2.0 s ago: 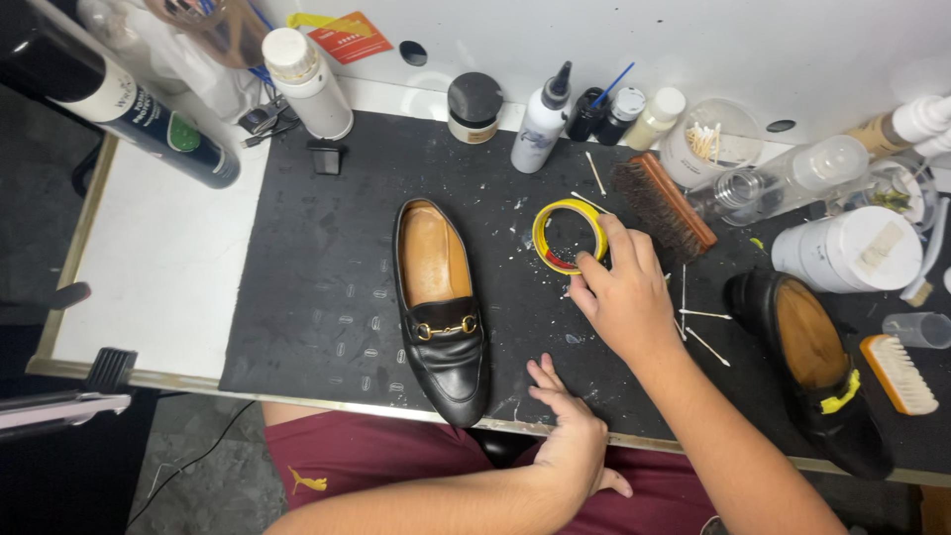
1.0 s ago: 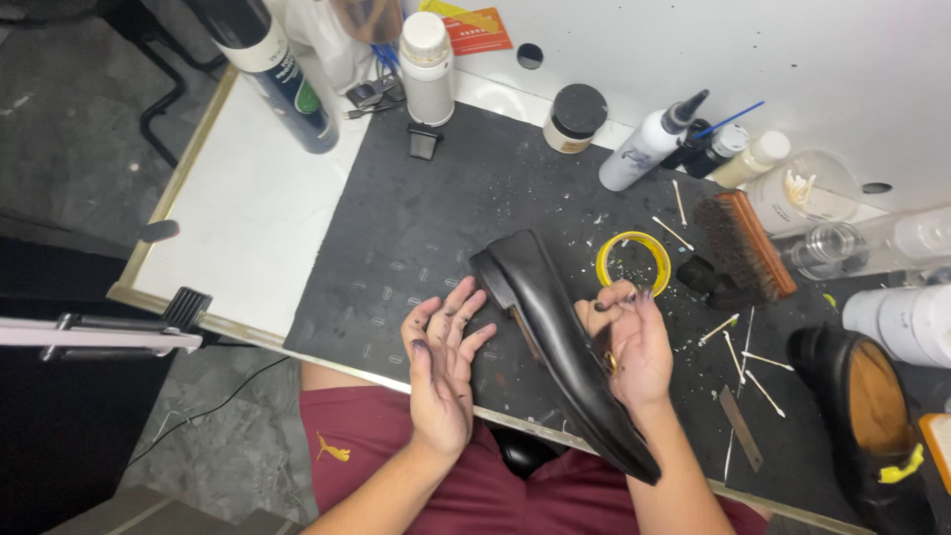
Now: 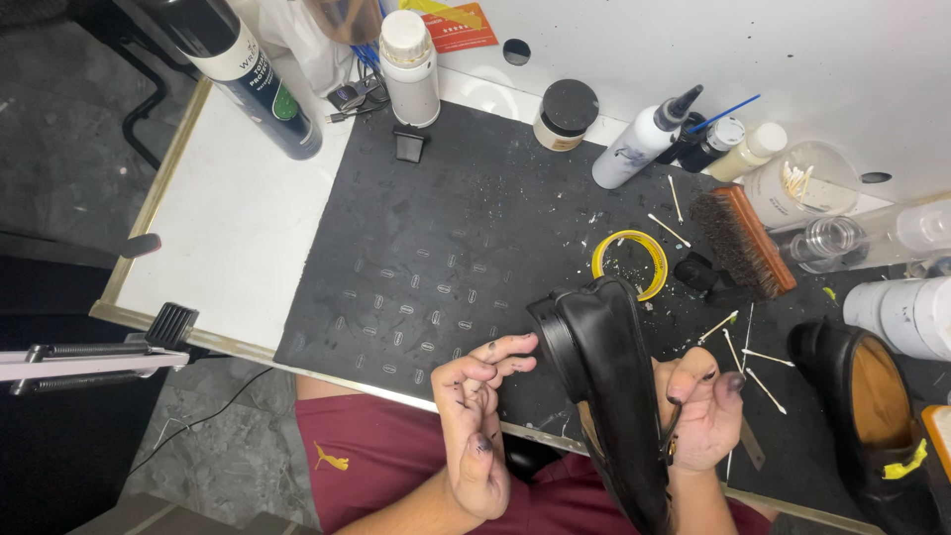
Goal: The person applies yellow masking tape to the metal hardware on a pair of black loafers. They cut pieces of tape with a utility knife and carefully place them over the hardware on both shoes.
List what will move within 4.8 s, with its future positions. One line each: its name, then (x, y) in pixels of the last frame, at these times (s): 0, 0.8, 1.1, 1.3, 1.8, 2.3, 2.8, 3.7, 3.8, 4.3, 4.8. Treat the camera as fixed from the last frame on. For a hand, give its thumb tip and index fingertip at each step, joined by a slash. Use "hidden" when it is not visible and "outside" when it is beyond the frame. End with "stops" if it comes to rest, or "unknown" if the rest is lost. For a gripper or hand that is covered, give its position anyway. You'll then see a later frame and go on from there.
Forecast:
black loafer with gold horsebit: (614, 398) (606, 410) (604, 414) (605, 409) (609, 404) (561, 339) (550, 293) stops
yellow masking tape roll: (629, 265) (629, 265) (629, 265) (629, 265) (629, 265) (629, 265) (629, 265) (629, 265) (629, 265) (683, 383) (698, 385)
utility knife blade: (750, 443) (750, 443) (750, 443) (750, 443) (750, 443) (750, 443) (750, 443) (768, 424) (770, 424) (810, 437) (810, 437)
left hand: (479, 431)/(487, 362) (561, 469)/(518, 384) (564, 468)/(521, 397) (565, 480)/(536, 407) (529, 356)/(500, 337) (472, 337)/(450, 311) (435, 344)/(427, 314) (589, 355)/(588, 337) (648, 357)/(671, 321) (707, 409)/(709, 381) (678, 407)/(678, 391)
right hand: (740, 374)/(684, 397) (761, 414)/(687, 424) (765, 416)/(686, 432) (765, 414)/(691, 428) (759, 402)/(688, 421) (626, 344)/(591, 333) (671, 335)/(668, 316) (758, 430)/(769, 411) (761, 429)/(770, 412) (686, 448)/(727, 423) (709, 437)/(718, 416)

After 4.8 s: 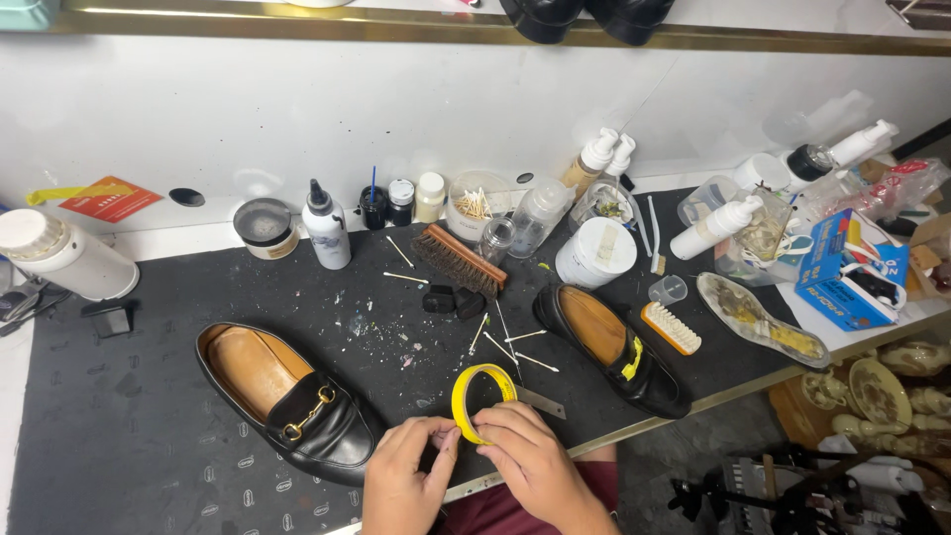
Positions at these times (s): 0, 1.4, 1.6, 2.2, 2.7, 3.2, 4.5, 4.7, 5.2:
yellow masking tape roll: (484, 401) (475, 390) (475, 395) (445, 413) (410, 422) (404, 392) (422, 382) (428, 407) (427, 413)
utility knife blade: (539, 401) (539, 401) (539, 401) (539, 401) (522, 400) (451, 410) (449, 393) (438, 409) (441, 408)
left hand: (453, 439)/(446, 426) (448, 438)/(437, 414) (446, 436)/(436, 414) (451, 439)/(441, 421) (402, 458)/(423, 417) (416, 415)/(403, 379) (389, 414)/(388, 382) (389, 418)/(393, 398) (368, 434)/(368, 414)
right hand: (482, 451)/(479, 429) (469, 440)/(470, 420) (467, 446)/(469, 426) (459, 458)/(454, 442) (529, 412)/(536, 396) (457, 431)/(466, 413) (463, 395)/(459, 379) (458, 405)/(452, 400) (460, 404)/(453, 400)

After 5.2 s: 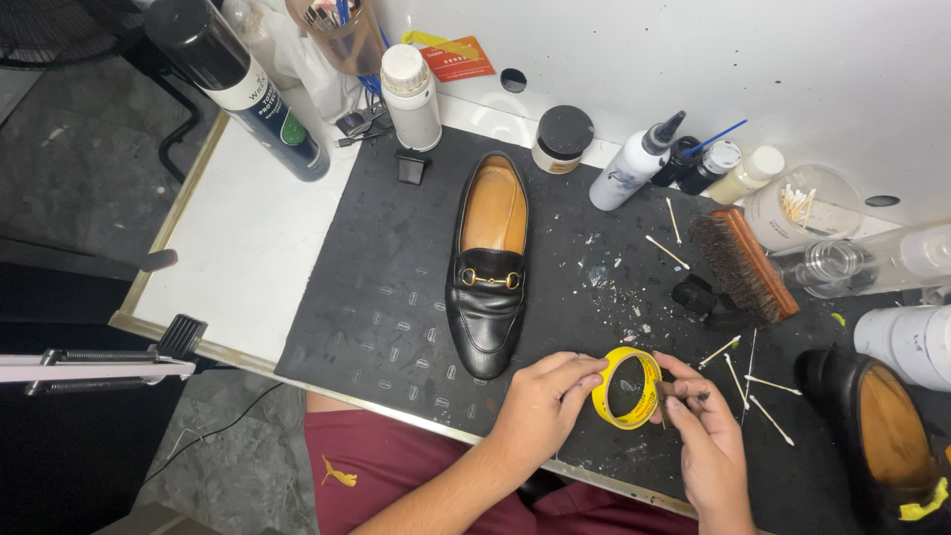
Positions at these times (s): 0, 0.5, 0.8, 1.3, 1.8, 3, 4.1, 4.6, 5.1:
yellow masking tape roll: (627, 386) (635, 374) (648, 367) (658, 361) (666, 362) (650, 329) (648, 319) (646, 318) (633, 319)
utility knife blade: (663, 395) (670, 389) (678, 398) (696, 401) (690, 409) (664, 351) (660, 383) (644, 373) (652, 384)
left hand: (597, 377)/(605, 360) (606, 392)/(601, 374) (629, 400)/(629, 360) (635, 396)/(656, 375) (644, 401)/(665, 382) (609, 366)/(608, 358) (613, 363)/(606, 354) (613, 367)/(609, 357) (609, 396)/(601, 383)
right hand: (674, 401)/(669, 393) (682, 403)/(678, 393) (681, 409)/(685, 390) (672, 400)/(687, 388) (650, 400)/(678, 400) (666, 362)/(656, 355) (640, 373)/(647, 364) (631, 365)/(633, 355) (633, 374)/(640, 365)

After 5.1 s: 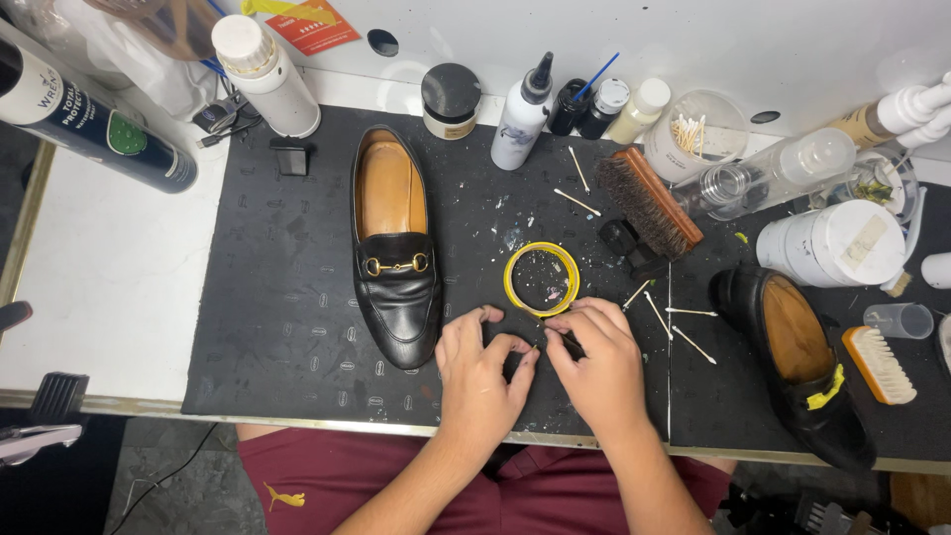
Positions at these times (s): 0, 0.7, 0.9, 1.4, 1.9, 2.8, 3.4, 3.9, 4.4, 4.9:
yellow masking tape roll: (541, 278) (540, 276) (547, 281) (539, 283) (552, 281) (555, 281) (555, 281) (555, 278) (578, 286) (578, 286)
utility knife blade: (565, 340) (561, 322) (562, 328) (555, 326) (557, 318) (575, 341) (561, 340) (563, 342) (566, 337) (571, 347)
strip of yellow masking tape: hidden hidden hidden hidden (539, 336) (537, 334) (538, 335) (545, 344) (508, 374) (470, 374)
left hand: (531, 360)/(521, 349) (540, 330)/(519, 317) (529, 323)/(514, 314) (521, 340)/(513, 318) (529, 367)/(522, 360) (526, 363)/(519, 359) (535, 362)/(531, 351) (536, 371)/(531, 366) (494, 393)/(491, 393) (451, 391)/(441, 377)
right hand: (550, 332)/(554, 323) (582, 325)/(572, 308) (576, 333)/(562, 313) (572, 331)/(559, 323) (569, 324)/(555, 307) (565, 339)/(564, 327) (553, 333)/(552, 326) (553, 331)/(555, 326) (569, 354)/(570, 320) (498, 371)/(492, 361)

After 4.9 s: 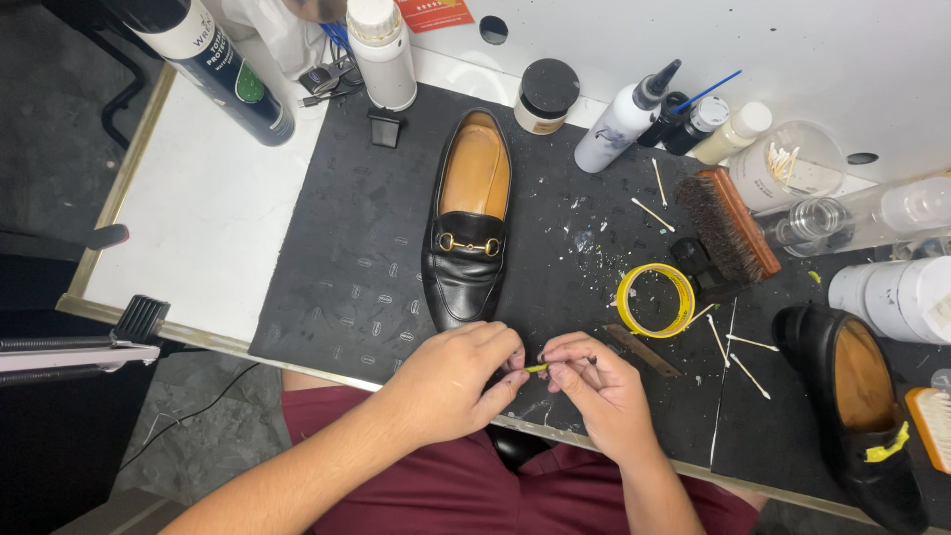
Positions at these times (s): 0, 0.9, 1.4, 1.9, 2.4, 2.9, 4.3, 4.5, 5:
black loafer with gold horsebit: (468, 226) (474, 220) (524, 298) (524, 295) (526, 296) stops
strip of yellow masking tape: (535, 367) (565, 337) (557, 352) (533, 343) (532, 344) (535, 337) (544, 335) stops
left hand: (521, 380)/(514, 364) (490, 271)/(478, 246) (525, 349)/(523, 327) (512, 347)/(522, 327) (515, 355)/(524, 330) (522, 354)/(525, 333) (548, 358)/(534, 332) (547, 349)/(534, 330) (542, 345)/(515, 327)
right hand: (558, 369)/(553, 359) (578, 336)/(578, 316) (567, 346)/(567, 333) (545, 339)/(543, 327) (543, 338)/(543, 326) (550, 334)/(543, 319) (555, 329)/(549, 315) (555, 327)/(549, 315) (554, 327)/(558, 320)

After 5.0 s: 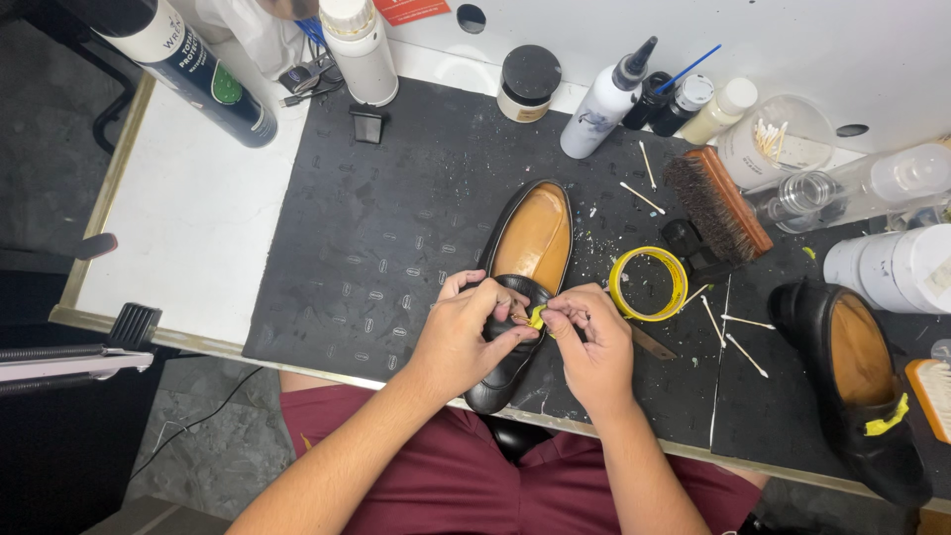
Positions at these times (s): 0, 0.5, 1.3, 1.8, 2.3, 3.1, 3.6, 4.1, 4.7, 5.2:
black loafer with gold horsebit: (520, 290) (523, 288) (529, 281) (534, 284) (531, 289) (542, 275) (544, 287) (541, 301) (520, 237) (518, 244)
yellow masking tape roll: (646, 282) (646, 282) (646, 282) (646, 282) (646, 282) (646, 282) (646, 282) (646, 282) (675, 325) (651, 362)
utility knife blade: (651, 343) (651, 343) (651, 343) (651, 343) (651, 343) (651, 343) (651, 343) (638, 329) stops
strip of yellow masking tape: (536, 317) (534, 320) (543, 325) (544, 329) (541, 327) (552, 326) (549, 289) (546, 251) stops
left hand: (534, 333)/(506, 316) (529, 332)/(500, 330) (541, 338)/(534, 299) (534, 320)/(537, 313) (536, 349)/(542, 318) (551, 343)/(556, 316) (558, 322)/(559, 311) (555, 343)/(540, 305) (554, 282)/(529, 246) (638, 391)/(639, 375)
right hand: (546, 314)/(551, 306) (544, 328)/(542, 311) (559, 333)/(546, 316) (539, 340)/(552, 318) (550, 334)/(557, 324) (561, 333)/(565, 323) (566, 336)/(574, 327) (648, 336)/(660, 309) (669, 366)/(686, 341) (632, 410)/(652, 372)

